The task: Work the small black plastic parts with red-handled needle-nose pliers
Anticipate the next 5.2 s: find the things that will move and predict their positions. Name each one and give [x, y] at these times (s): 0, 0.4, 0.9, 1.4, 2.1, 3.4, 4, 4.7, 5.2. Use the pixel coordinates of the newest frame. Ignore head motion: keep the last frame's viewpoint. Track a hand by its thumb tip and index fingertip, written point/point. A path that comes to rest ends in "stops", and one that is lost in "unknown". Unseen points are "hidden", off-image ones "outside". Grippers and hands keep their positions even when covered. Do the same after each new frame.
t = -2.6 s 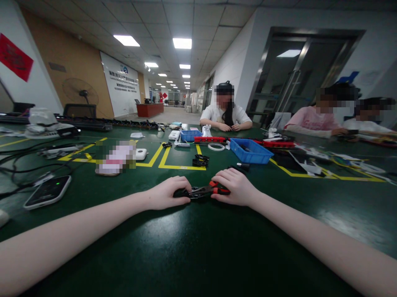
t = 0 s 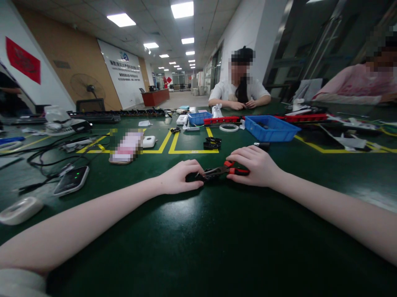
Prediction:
left hand: [203, 183]/[205, 179] [204, 186]/[202, 177] [204, 188]/[200, 179] [205, 192]/[203, 177] [204, 195]/[209, 172] [207, 194]/[208, 174] [206, 192]/[208, 174] [206, 197]/[209, 171] [206, 197]/[212, 172]

